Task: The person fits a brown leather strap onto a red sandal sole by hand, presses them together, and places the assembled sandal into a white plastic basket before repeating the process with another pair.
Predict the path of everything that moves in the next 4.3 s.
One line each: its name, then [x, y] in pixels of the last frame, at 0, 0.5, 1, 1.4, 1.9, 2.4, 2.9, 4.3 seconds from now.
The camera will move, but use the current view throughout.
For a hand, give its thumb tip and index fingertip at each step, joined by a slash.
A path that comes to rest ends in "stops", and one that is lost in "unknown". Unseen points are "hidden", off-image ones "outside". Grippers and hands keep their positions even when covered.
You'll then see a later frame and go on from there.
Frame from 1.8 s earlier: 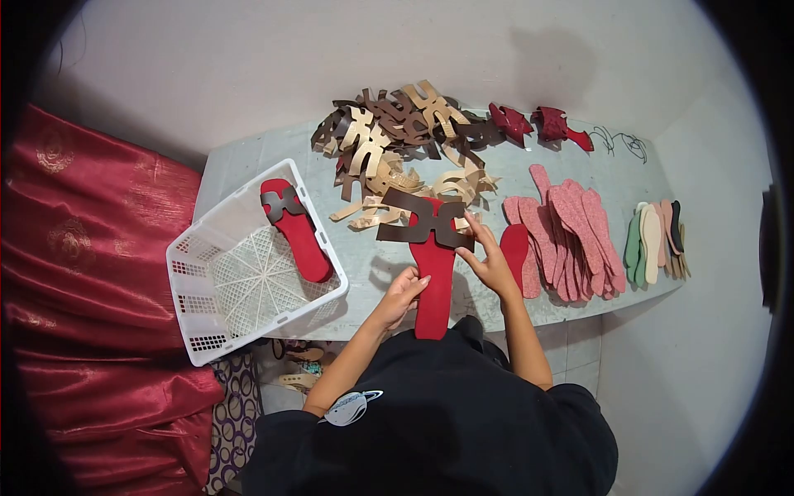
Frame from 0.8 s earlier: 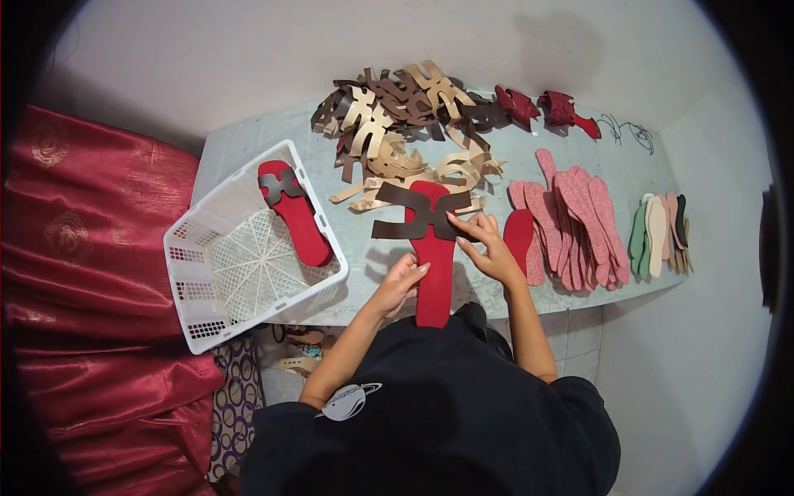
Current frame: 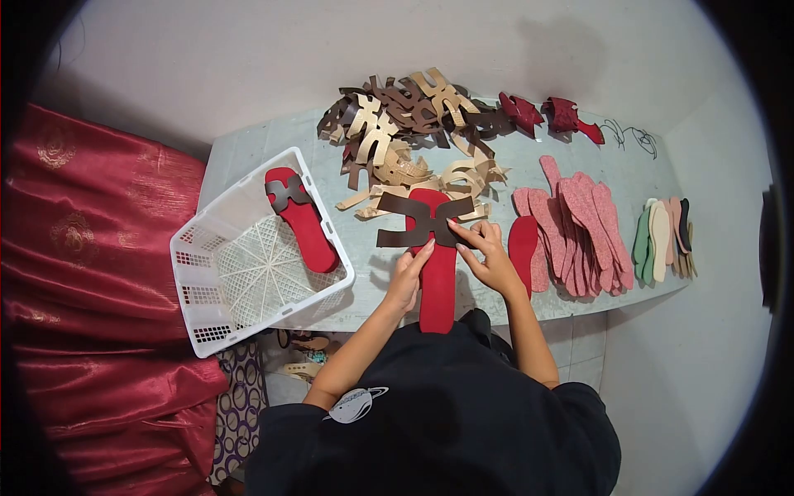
red sandal sole: [435, 260] [436, 259] [438, 259] [437, 257] [404, 270] [401, 279] stops
brown H-shaped leather strap: [427, 223] [427, 222] [427, 222] [425, 219] [430, 261] [427, 272] stops
left hand: [429, 245]/[437, 242] [427, 222]/[434, 219] [425, 224]/[432, 219] [426, 218]/[432, 212] [430, 273]/[438, 251] unknown
right hand: [462, 250]/[453, 225] [460, 250]/[451, 224] [462, 252]/[454, 225] [465, 252]/[460, 222] [471, 284]/[459, 260] [464, 299]/[457, 289] [457, 284]/[454, 280] [446, 273]/[459, 258]

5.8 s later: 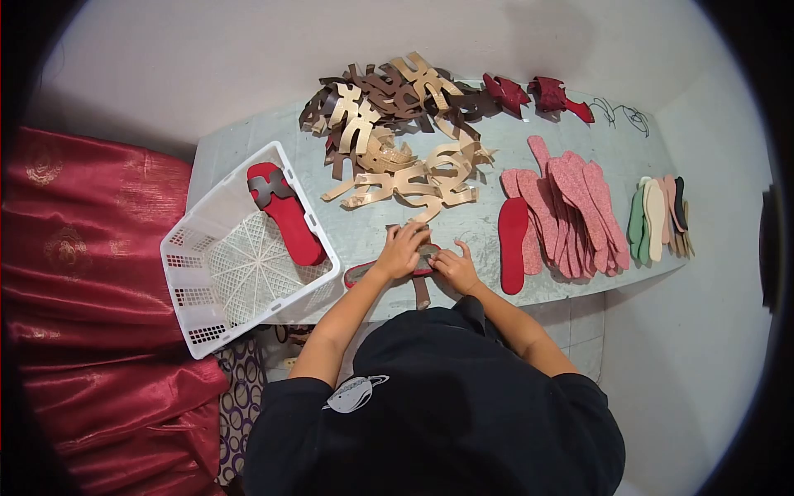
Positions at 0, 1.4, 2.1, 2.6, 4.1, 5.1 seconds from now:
left hand: [415, 255]/[429, 232] [427, 249]/[427, 242] [426, 261]/[426, 251] [416, 270]/[419, 249] [417, 292]/[419, 264] [419, 275]/[410, 268]

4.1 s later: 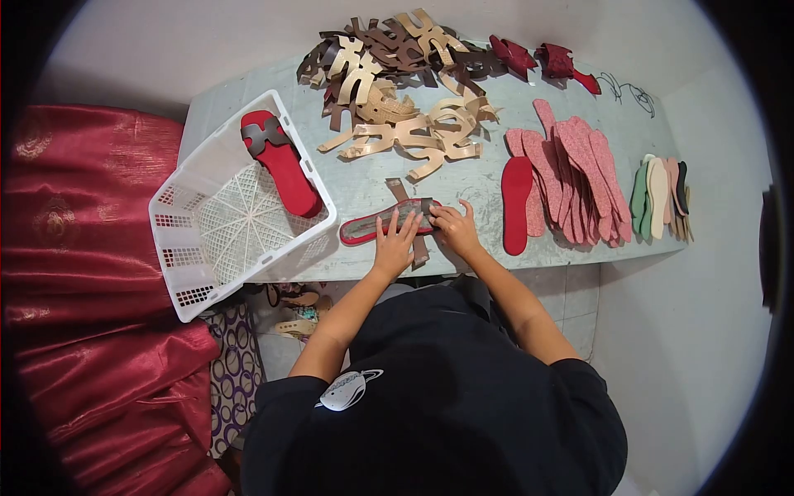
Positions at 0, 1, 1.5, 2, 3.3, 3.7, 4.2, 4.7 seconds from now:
left hand: [416, 248]/[419, 217] [419, 229]/[409, 221] [419, 226]/[408, 216] [417, 222]/[405, 210] [419, 221]/[389, 191] [418, 223]/[388, 187] [418, 222]/[397, 192] [417, 222]/[408, 198]

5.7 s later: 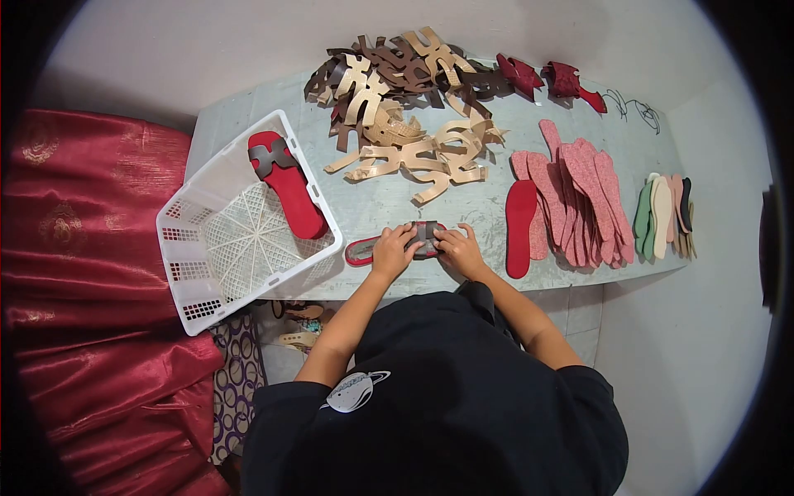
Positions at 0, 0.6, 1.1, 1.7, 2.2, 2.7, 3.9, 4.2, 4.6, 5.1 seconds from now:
red sandal sole: [392, 244] [393, 244] [392, 243] [393, 242] [407, 237] [416, 235] [394, 241] [375, 238] [274, 220] [257, 212]
brown H-shaped leather strap: [421, 237] [423, 236] [423, 236] [425, 236] [427, 229] [427, 230] [402, 215] [374, 207] [246, 191] [234, 191]
left hand: [421, 245]/[415, 231] [421, 245]/[418, 238] [420, 259]/[418, 235] [416, 250]/[417, 232] [424, 236]/[419, 228] [430, 243]/[420, 237] [403, 219]/[399, 203] [371, 212]/[364, 200] [243, 194]/[237, 189] [234, 193]/[229, 198]
right hand: [443, 255]/[437, 245] [442, 253]/[437, 245] [444, 255]/[438, 245] [443, 251]/[439, 239] [446, 238]/[441, 222] [444, 241]/[442, 224] [414, 217]/[408, 184] [387, 206]/[382, 179] [359, 204]/[349, 184] [320, 223]/[321, 189]

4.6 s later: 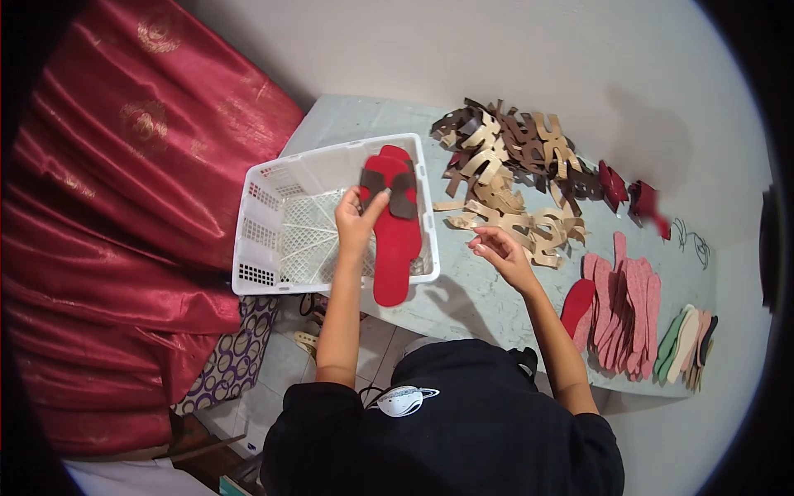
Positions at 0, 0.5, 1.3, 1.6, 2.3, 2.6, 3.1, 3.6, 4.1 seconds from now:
red sandal sole: [393, 231] [352, 213] [386, 235] stops
brown H-shaped leather strap: [388, 195] [342, 185] [370, 210] stops
white plastic basket: [337, 221] [337, 221] [352, 241] stops
left hand: [384, 196]/[378, 189] [341, 186]/[333, 188] [370, 212]/[365, 213] [369, 211]/[363, 212] [369, 212]/[352, 218] [370, 214]/[352, 220] [371, 212]/[352, 201] [445, 190]/[428, 174] [545, 296]/[551, 269]
right hand: [479, 251]/[474, 231] [430, 252]/[441, 223] [462, 249]/[463, 217] [448, 254]/[447, 221] [419, 282]/[418, 258] [420, 282]/[418, 259] [425, 279]/[420, 254] [495, 243]/[499, 219] [564, 298]/[579, 281]

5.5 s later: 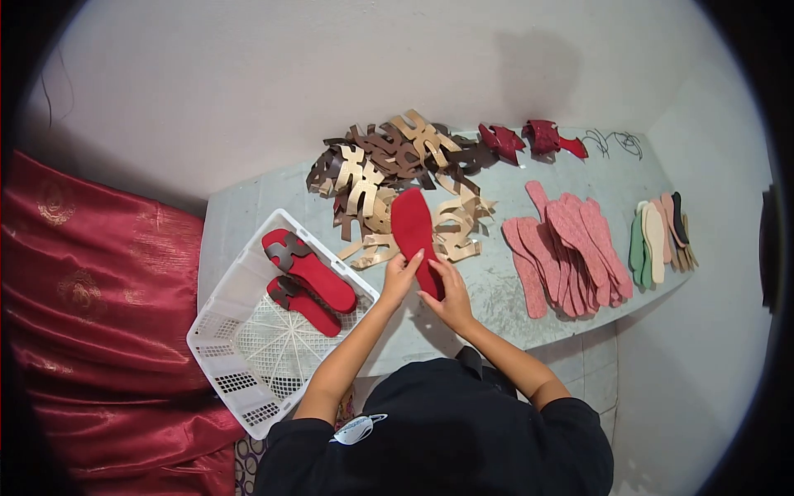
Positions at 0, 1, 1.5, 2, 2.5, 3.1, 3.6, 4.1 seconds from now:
red sandal sole: [417, 242] [386, 241] [386, 240] [411, 248] [418, 286] [424, 306] stops
brown H-shaped leather strap: hidden hidden [440, 151] [433, 179] [418, 259] [421, 282] stops
left hand: [419, 253]/[424, 251] [380, 234]/[391, 233] [381, 234]/[390, 233] [407, 245]/[416, 245] [410, 288]/[418, 277] [418, 299]/[427, 293] stops
right hand: [423, 293]/[436, 260] [424, 195]/[425, 188] [440, 160]/[434, 155] [462, 171]/[454, 158] [473, 260]/[470, 251] [474, 274]/[471, 265] [471, 281]/[474, 263] [432, 307]/[427, 292]

